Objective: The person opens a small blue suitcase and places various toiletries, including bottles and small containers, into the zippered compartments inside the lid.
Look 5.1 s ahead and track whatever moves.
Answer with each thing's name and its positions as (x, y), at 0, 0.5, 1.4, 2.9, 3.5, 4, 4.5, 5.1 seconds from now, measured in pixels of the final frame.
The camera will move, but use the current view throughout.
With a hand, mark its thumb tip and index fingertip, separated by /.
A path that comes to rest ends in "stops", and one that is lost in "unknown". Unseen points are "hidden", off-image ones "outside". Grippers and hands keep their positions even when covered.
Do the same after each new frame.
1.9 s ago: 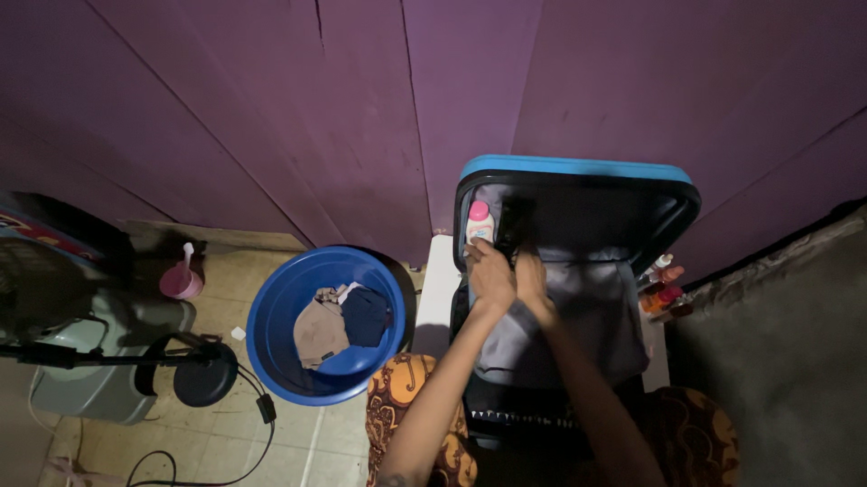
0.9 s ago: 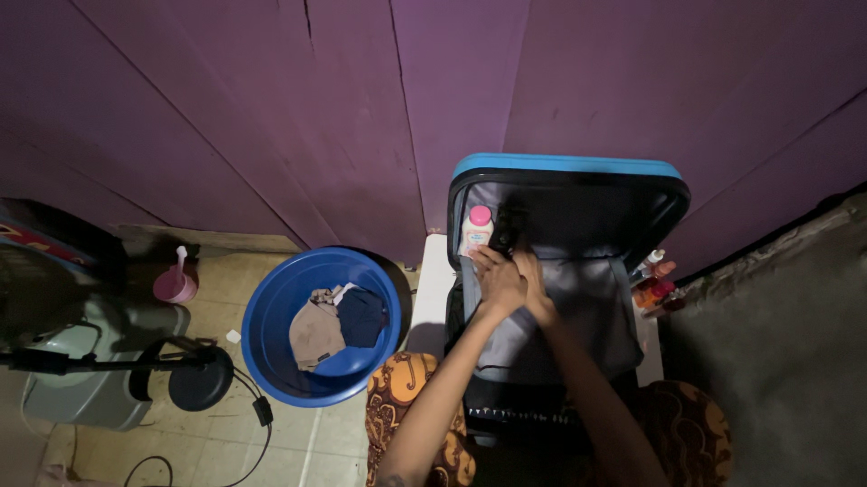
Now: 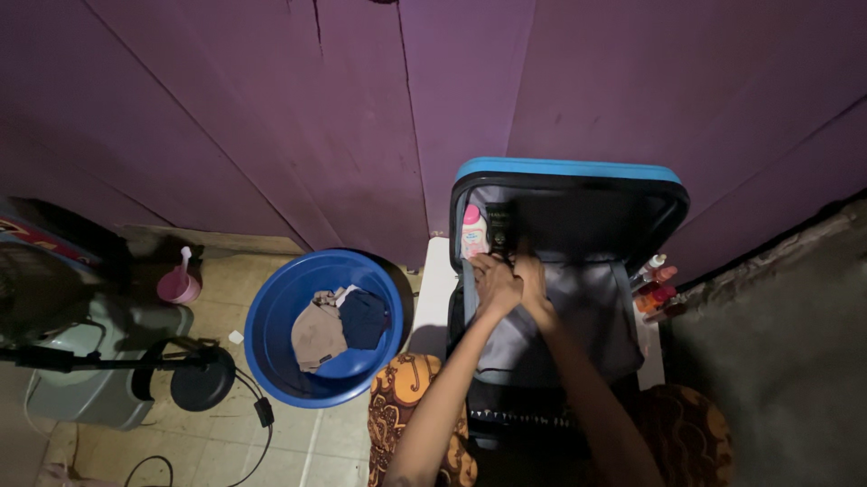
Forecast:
left hand: (515, 279)/(477, 253) (511, 265)/(471, 222) (519, 273)/(480, 245) (525, 283)/(516, 242) (526, 279)/(522, 245) (530, 283)/(525, 247) (537, 288)/(533, 253) (544, 283)/(542, 244)
right hand: (501, 256)/(517, 240) (498, 260)/(512, 242) (513, 261)/(525, 243) (669, 306)/(690, 306) (679, 300)/(696, 305) (667, 305)/(687, 298) (654, 306)/(677, 302) (640, 259)/(646, 248)

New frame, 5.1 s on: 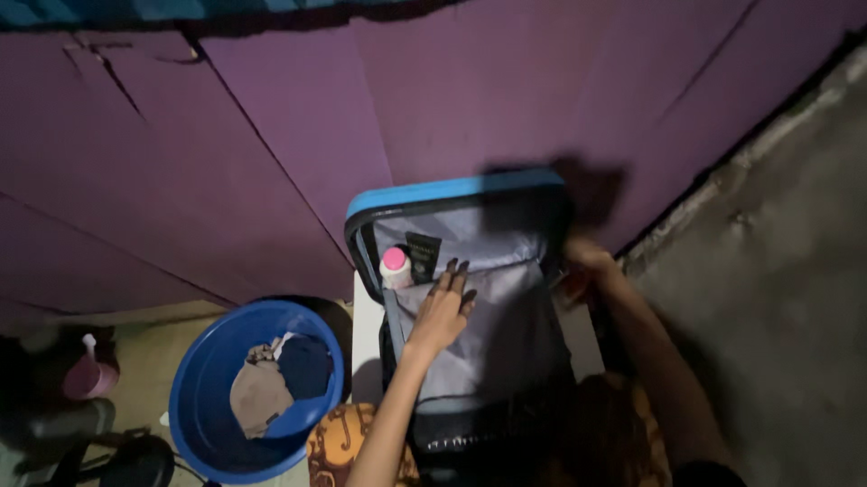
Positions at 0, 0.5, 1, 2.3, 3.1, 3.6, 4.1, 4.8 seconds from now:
round blue jar: hidden hidden hidden hidden (495, 288) (462, 276) (470, 282) (474, 269)
left hand: (471, 301)/(463, 262) (464, 294)/(458, 253) (461, 293)/(454, 255) (456, 293)/(448, 269) (471, 291)/(472, 277) (456, 288)/(446, 259) (459, 279)/(449, 272) (440, 266)/(422, 273)
right hand: (566, 254)/(569, 242) (549, 262)/(549, 250) (530, 247)/(531, 234) (589, 265)/(590, 245) (498, 286)/(508, 266) (469, 284)/(467, 255) (460, 305)/(468, 272) (477, 283)/(480, 259)

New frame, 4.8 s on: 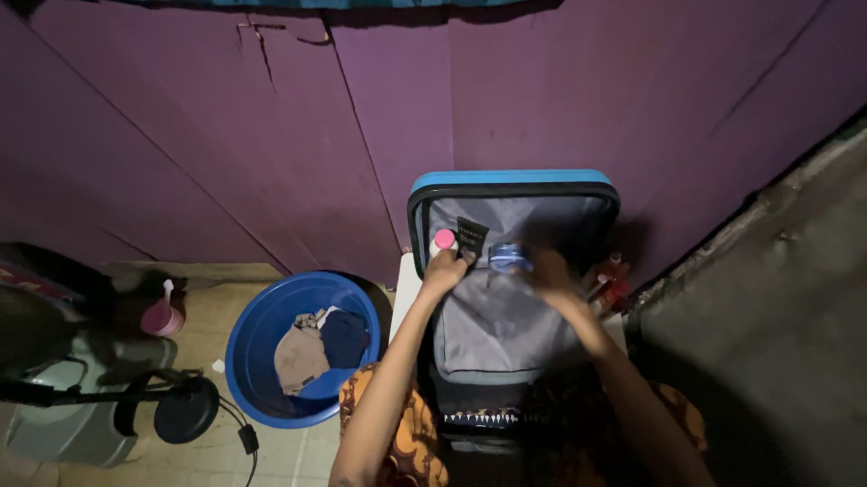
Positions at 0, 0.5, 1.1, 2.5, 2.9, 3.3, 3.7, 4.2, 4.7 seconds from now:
white bottle with pink cap: (443, 248) (440, 239) (431, 237) (427, 235) (427, 237) (429, 235) (431, 238) stops
black cosmetic tube: (470, 239) (465, 243) hidden (462, 230) (456, 228) (462, 227) (460, 227) (457, 242) (457, 240)
round blue jar: (508, 257) (499, 253) (491, 258) stops
left hand: (476, 252)/(457, 258) (458, 260)/(448, 264) (463, 243)/(473, 221) (464, 247)/(458, 208) (449, 248)/(463, 208) (450, 259)/(476, 214) (472, 273)/(482, 217) (490, 276)/(437, 259) (487, 278)/(439, 257)
right hand: (509, 271)/(515, 249) (499, 263)/(510, 240) (498, 268)/(517, 238) (495, 269)/(514, 247) stops

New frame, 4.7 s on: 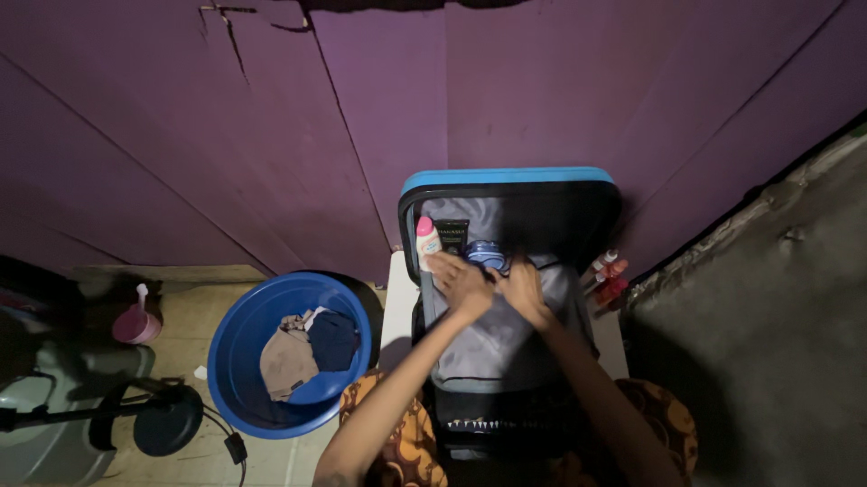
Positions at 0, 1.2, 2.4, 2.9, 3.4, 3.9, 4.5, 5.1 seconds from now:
left hand: (485, 277)/(434, 256) (441, 263)/(423, 215) (449, 260)/(468, 206) (460, 259)/(471, 206) (500, 264)/(501, 221) (536, 279)/(540, 241) (535, 278)/(537, 240) (516, 247)/(505, 205)
right hand: (489, 269)/(512, 252) (486, 269)/(514, 248) (490, 268)/(506, 247) (488, 268)/(508, 249) (509, 273)/(518, 256) (642, 246)/(647, 236) (600, 246)/(611, 239) (616, 233)/(627, 227)

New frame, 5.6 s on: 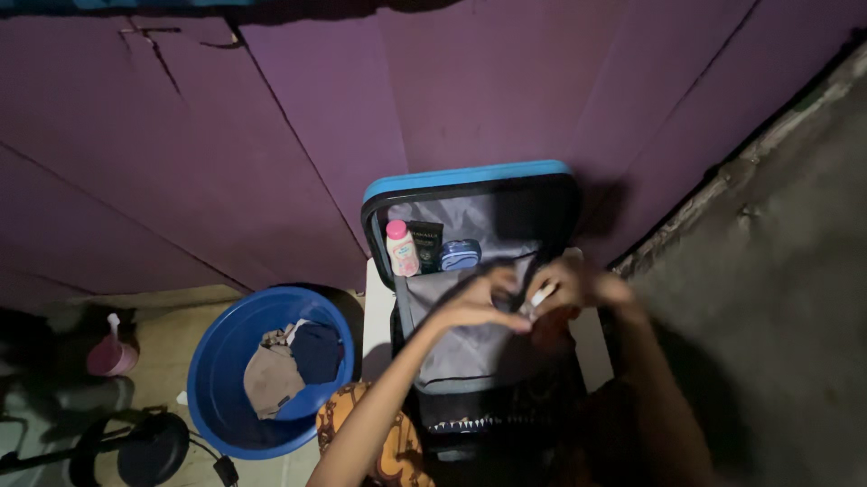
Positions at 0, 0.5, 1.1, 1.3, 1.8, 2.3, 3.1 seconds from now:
translucent red bottle: (553, 322) (511, 280) (485, 248) (502, 242) (493, 250) (491, 250) hidden
pink and white dropper bottle: (539, 298) (479, 278) (441, 250) (433, 247) (434, 248) (444, 249) (480, 268)
left hand: (520, 318)/(511, 278) (506, 290)/(509, 282) (466, 251)/(458, 251) (449, 253)/(446, 246) (445, 255)/(445, 244) (450, 253)/(454, 239) (477, 249)/(492, 257)
right hand: (541, 308)/(534, 298) (510, 262)/(508, 253) (504, 241)/(499, 238) (502, 243)/(499, 241) (501, 250)/(495, 242) (499, 242)/(501, 236) (492, 241)/(498, 244)

